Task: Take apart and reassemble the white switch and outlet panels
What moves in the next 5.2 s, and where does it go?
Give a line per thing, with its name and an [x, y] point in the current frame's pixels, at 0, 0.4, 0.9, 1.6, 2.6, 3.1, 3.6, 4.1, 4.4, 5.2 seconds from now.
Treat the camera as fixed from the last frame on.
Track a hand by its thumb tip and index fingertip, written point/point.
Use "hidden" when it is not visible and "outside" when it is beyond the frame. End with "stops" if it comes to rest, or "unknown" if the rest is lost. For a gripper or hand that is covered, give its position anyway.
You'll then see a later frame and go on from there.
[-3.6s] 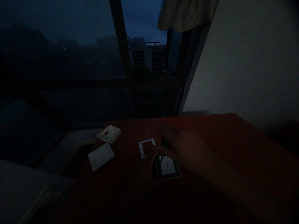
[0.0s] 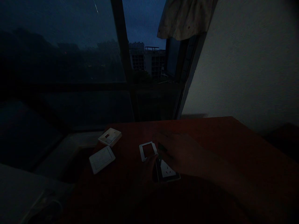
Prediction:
green-handled screwdriver: [162, 149] [162, 147] [162, 153] [164, 148] [164, 152] [165, 149] [163, 150] [165, 148] [163, 149] [180, 137]
left hand: [167, 184]/[160, 155] [161, 169]/[159, 160] unknown
right hand: [161, 150]/[157, 145] [162, 147]/[158, 143] [161, 156]/[155, 150] [159, 150]/[159, 141] [159, 154]/[160, 148] [161, 149]/[164, 145] [163, 157]/[159, 151] [161, 152]/[163, 143] [161, 156]/[159, 148] [185, 133]/[188, 135]

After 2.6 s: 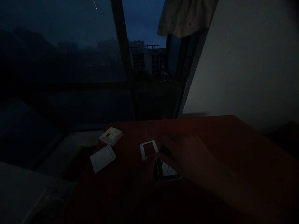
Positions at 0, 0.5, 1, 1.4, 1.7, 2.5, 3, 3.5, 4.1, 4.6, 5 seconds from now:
green-handled screwdriver: [164, 151] [166, 148] [164, 149] [166, 147] [163, 148] [181, 136] [175, 143] [175, 142] [177, 141] [179, 141] [178, 144]
white outlet cover frame: [149, 150] [149, 150] [149, 150] [149, 150] [149, 150] [149, 150] [151, 150] [155, 148] [173, 165] stops
right hand: [159, 153]/[161, 147] [162, 148]/[165, 144] [164, 156]/[160, 150] [161, 151]/[163, 142] [162, 155]/[159, 147] [186, 131]/[188, 134] [186, 142]/[187, 144] [186, 142]/[187, 144] [186, 143]/[186, 143] [182, 145]/[180, 147] [177, 151]/[178, 154]

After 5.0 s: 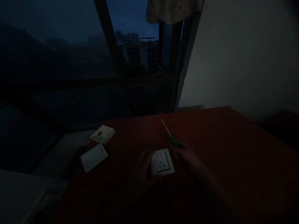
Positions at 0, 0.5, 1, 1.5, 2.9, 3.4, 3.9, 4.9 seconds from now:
green-handled screwdriver: [172, 139] [167, 144] [169, 141] [167, 144] [183, 141] [184, 142] [184, 142] [181, 144]
white outlet unit: [162, 162] [162, 163] [161, 161] [162, 163] [175, 140] [193, 135] stops
white outlet cover frame: [162, 162] [162, 162] [161, 161] [162, 163] [175, 140] [193, 133] stops
left hand: [158, 176]/[155, 151] [160, 177]/[155, 151] [159, 176]/[156, 151] [159, 178]/[156, 153] [176, 150]/[171, 132] [195, 143]/[189, 130] [185, 140]/[184, 129] [120, 138]/[114, 130]
right hand: [170, 146]/[172, 148] [167, 150]/[168, 151] [168, 149]/[169, 150] [168, 151]/[168, 152] [183, 146]/[180, 145] [183, 148]/[180, 148] [183, 147]/[180, 145] [181, 149]/[180, 146]

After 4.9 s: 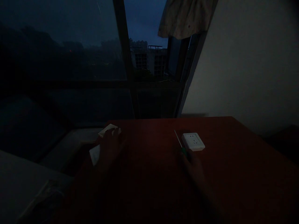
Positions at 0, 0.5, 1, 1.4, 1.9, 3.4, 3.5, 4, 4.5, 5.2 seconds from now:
green-handled screwdriver: [183, 149] [183, 149] [182, 150] [182, 150] [182, 150] [173, 163] [174, 162] [184, 194] [182, 199] [180, 200]
white mounting box: [109, 131] [122, 130] [157, 158] [168, 155] stops
white switch panel: [98, 154] [98, 154] [98, 154] [98, 154] hidden [148, 155] [149, 159] [151, 169] stops
white switch cover frame: [98, 154] [98, 154] [98, 154] [98, 154] hidden [148, 155] [149, 159] [151, 169] stops
left hand: [125, 138]/[120, 129] [127, 133]/[121, 124] [157, 173]/[159, 149] [144, 163]/[142, 147] unknown
right hand: [182, 153]/[182, 151] [182, 154]/[181, 152] [181, 154]/[181, 151] [181, 155]/[181, 151] [181, 155]/[181, 152] [176, 169]/[172, 165] [177, 167]/[173, 164] [192, 206]/[186, 192] [188, 213]/[183, 197] [186, 216]/[181, 197]

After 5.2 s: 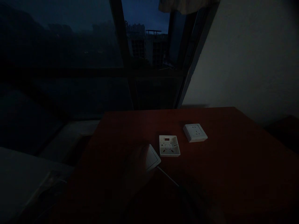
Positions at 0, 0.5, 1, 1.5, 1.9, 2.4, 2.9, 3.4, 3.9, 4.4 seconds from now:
green-handled screwdriver: [180, 187] [180, 188] [180, 188] [180, 187] [179, 186] [178, 188] [175, 184] [178, 182] [179, 181] [180, 179]
white switch cover frame: [151, 159] [151, 159] [151, 159] [151, 158] [150, 157] [151, 159] [154, 157] [139, 137] [140, 135] [140, 138]
left hand: [152, 167]/[148, 145] [153, 168]/[149, 145] [152, 167]/[149, 145] [153, 167]/[149, 146] [153, 165]/[148, 145] [153, 167]/[150, 146] [155, 168]/[153, 146] [141, 143]/[139, 127] [144, 140]/[144, 128] [151, 156]/[148, 141]
right hand: [186, 201]/[181, 184] [186, 201]/[181, 185] [186, 202]/[180, 185] [185, 202]/[180, 185] [183, 196]/[179, 185] [183, 199]/[179, 188] [181, 195]/[176, 184] [184, 190]/[180, 182] [185, 190]/[180, 182] [185, 186]/[181, 180]

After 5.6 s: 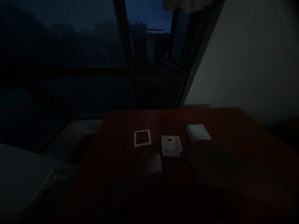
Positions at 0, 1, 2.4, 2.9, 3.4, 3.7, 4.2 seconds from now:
green-handled screwdriver: [182, 161] [186, 172] [182, 170] [181, 165] [179, 167] [179, 162] [183, 171]
white switch rocker cap: [158, 163] [158, 162] [150, 144] stops
left hand: [157, 163]/[157, 156] [160, 174]/[159, 153] [151, 177]/[153, 153] [152, 177]/[153, 154] [152, 176]/[153, 154] [153, 176]/[154, 154] [152, 171]/[151, 151]
right hand: [192, 166]/[187, 164] [189, 173]/[188, 179] [189, 175]/[179, 172] [185, 166]/[182, 169] [185, 177]/[177, 175] [183, 163]/[180, 166] [187, 172]/[182, 172]

